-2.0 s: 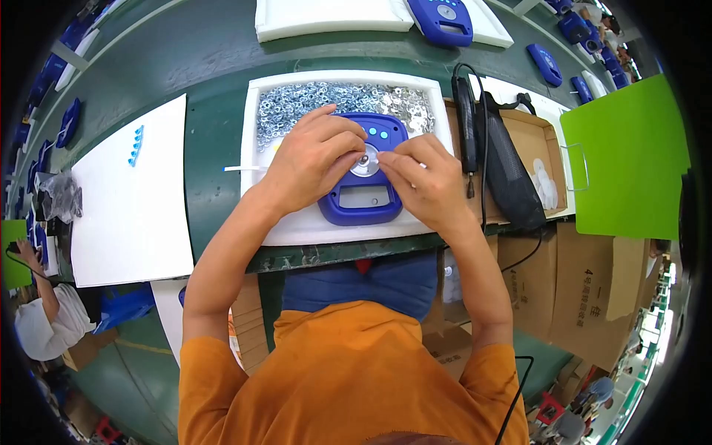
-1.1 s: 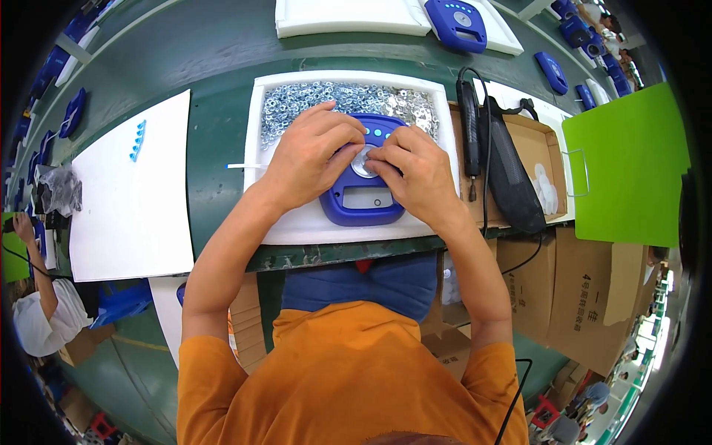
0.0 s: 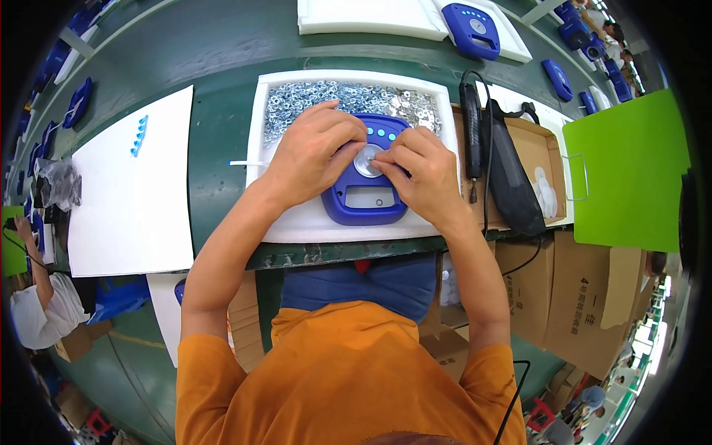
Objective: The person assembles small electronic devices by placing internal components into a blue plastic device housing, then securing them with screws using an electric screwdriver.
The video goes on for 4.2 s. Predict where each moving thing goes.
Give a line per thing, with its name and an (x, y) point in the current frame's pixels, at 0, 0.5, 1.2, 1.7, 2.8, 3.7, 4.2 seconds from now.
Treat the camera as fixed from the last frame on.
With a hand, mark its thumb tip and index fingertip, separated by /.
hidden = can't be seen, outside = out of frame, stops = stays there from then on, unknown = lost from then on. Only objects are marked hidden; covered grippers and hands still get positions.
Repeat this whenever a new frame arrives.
right hand: (377, 163)/(386, 161) (387, 165)/(388, 162) (431, 134)/(428, 128) (434, 140)/(433, 134) (371, 199)/(385, 166) (362, 212)/(381, 177) (408, 172)/(420, 149)

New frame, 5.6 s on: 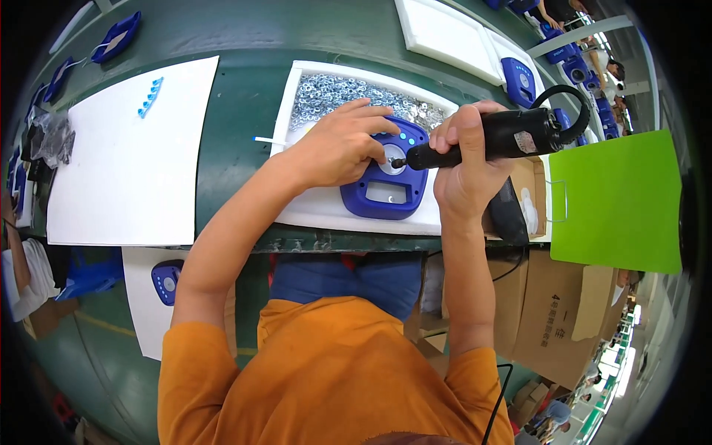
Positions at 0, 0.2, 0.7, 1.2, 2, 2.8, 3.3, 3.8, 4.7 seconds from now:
blue plastic device housing: (388, 167) (386, 165) (387, 166) (393, 166) (399, 166) (425, 173) (379, 15) (408, 18) (408, 18)
black electric screwdriver: (489, 139) (481, 132) (465, 123) (477, 120) (469, 136) (478, 154) stops
left hand: (364, 156)/(379, 162) (363, 157)/(379, 162) (363, 158)/(377, 163) (361, 155)/(375, 161) (353, 149)/(371, 158) (344, 214)/(348, 198) (353, 32)/(355, 23) (368, 91)/(367, 88) (374, 113)/(364, 115)
right hand: (463, 111)/(472, 108) (446, 106)/(458, 102) (421, 106)/(438, 102) (453, 108)/(455, 83) (460, 122)/(473, 126) (450, 128)/(451, 123) (442, 126)/(444, 121) (435, 132)/(436, 125) (439, 132)/(437, 128)

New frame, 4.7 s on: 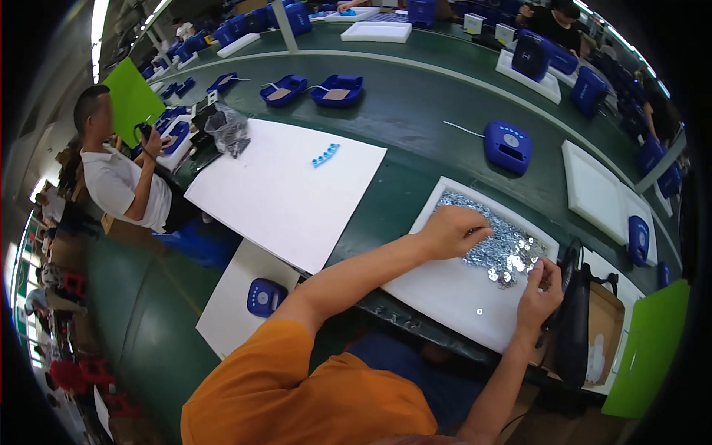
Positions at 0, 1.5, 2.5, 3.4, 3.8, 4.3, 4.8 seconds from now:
blue plastic device housing: (337, 91) (337, 91) (337, 91) (337, 91) (370, 92) (381, 102) (495, 250)
left hand: (491, 235)/(483, 235) (484, 227)/(476, 225) (487, 228)/(477, 228) (469, 161)/(469, 168) (357, 120)/(357, 103) (368, 94)/(366, 91) (470, 197)/(463, 204)
right hand: (539, 265)/(538, 261) (487, 273)/(499, 281) (491, 272)/(508, 279) (516, 266)/(522, 274) (500, 266)/(506, 274) (497, 267)/(505, 275) (516, 272)/(542, 247)

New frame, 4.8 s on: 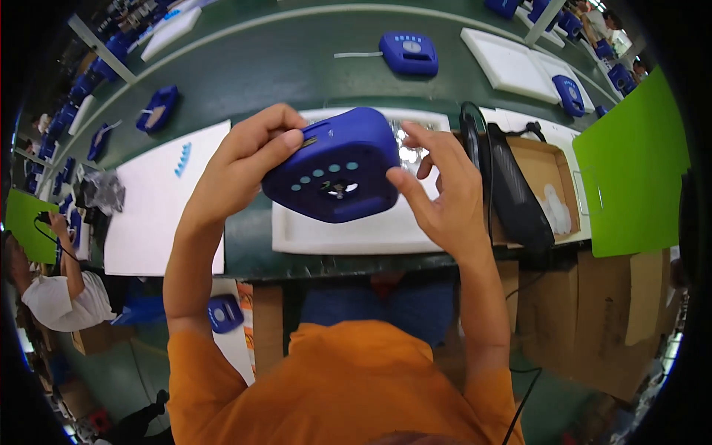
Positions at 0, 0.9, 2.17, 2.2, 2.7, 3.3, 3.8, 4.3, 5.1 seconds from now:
blue plastic device housing: (333, 167) (374, 195) stops
translucent white plastic disc: hidden hidden hidden hidden (405, 188) (377, 188) stops
left hand: (291, 129)/(294, 139) (305, 173)/(303, 172) (336, 139)/(335, 135) (340, 140)/(340, 135) (355, 157)/(354, 152) (355, 162)/(354, 157) (352, 161)/(352, 155) (356, 163)/(355, 159) (361, 168)/(360, 163)
right hand: (390, 174)/(407, 134) (415, 177)/(421, 183) (548, 189)/(552, 187) (552, 183)/(555, 180) (415, 176)/(417, 171) (437, 149)/(438, 146) (432, 164)/(432, 159) (433, 159)/(435, 155) (393, 184)/(396, 179)

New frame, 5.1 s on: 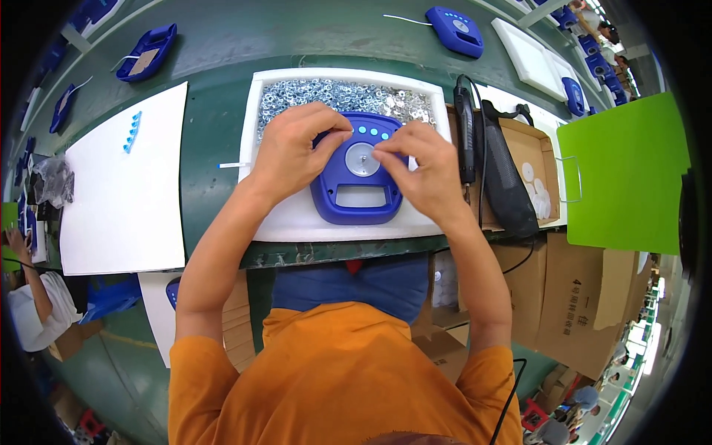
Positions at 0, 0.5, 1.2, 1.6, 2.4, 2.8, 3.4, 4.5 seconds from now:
left hand: (343, 134)/(342, 129) (347, 147)/(351, 142) (340, 162)/(356, 157) (325, 163)/(346, 162) (324, 161)/(351, 158) (324, 163)/(351, 160) (325, 162)/(350, 160) (320, 166)/(340, 165)
right hand: (380, 154)/(383, 150) (372, 167)/(373, 165) (394, 172)/(396, 164) (371, 190)/(376, 165) (357, 210)/(370, 176) (357, 209)/(370, 176) (356, 212)/(369, 176) (397, 170)/(405, 150)

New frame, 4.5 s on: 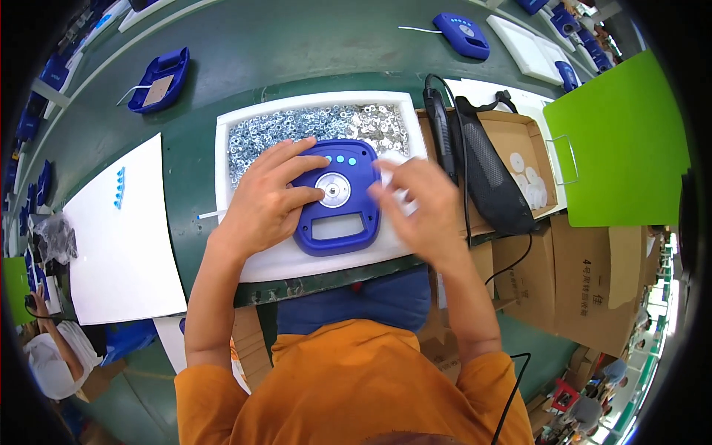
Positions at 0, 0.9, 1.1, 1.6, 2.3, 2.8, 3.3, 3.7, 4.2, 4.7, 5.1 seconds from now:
blue plastic device housing: (335, 196) (340, 192) (340, 192) (340, 192) (339, 192) (338, 195) (338, 194) (335, 197) (343, 81) (340, 16) (340, 16)
blue plastic device housing: (159, 81) (159, 81) (159, 81) (159, 81) (159, 81) (159, 81) (159, 81) (159, 81) (159, 81) (223, 48) (224, 53)
black electric screwdriver: (441, 136) (495, 165) (445, 167) (358, 152) (356, 142) (485, 119) (444, 137) (447, 143) stops
translucent white plastic disc: (333, 190) (339, 185) (339, 185) (340, 185) (340, 185) (337, 188) (336, 187) (338, 189) (340, 67) (342, 8) (342, 8)
left hand: (298, 197)/(318, 193) (309, 182)/(327, 182) (308, 182)/(327, 182) (314, 187)/(330, 184) (315, 188)/(331, 187) (304, 184)/(323, 185) (302, 186)/(320, 187) (309, 248)/(315, 232) (303, 150)/(308, 128) (243, 62)/(244, 40) (203, 74)/(205, 69)
right hand: (375, 190)/(381, 168) (500, 130)/(491, 114) (419, 123)/(433, 111) (311, 146)/(336, 125) (300, 144)/(324, 128) (483, 82)/(482, 90) (430, 125)/(449, 116) (392, 140)/(396, 137) (412, 142)/(414, 142) (388, 149)/(390, 150) (380, 152)/(382, 152)

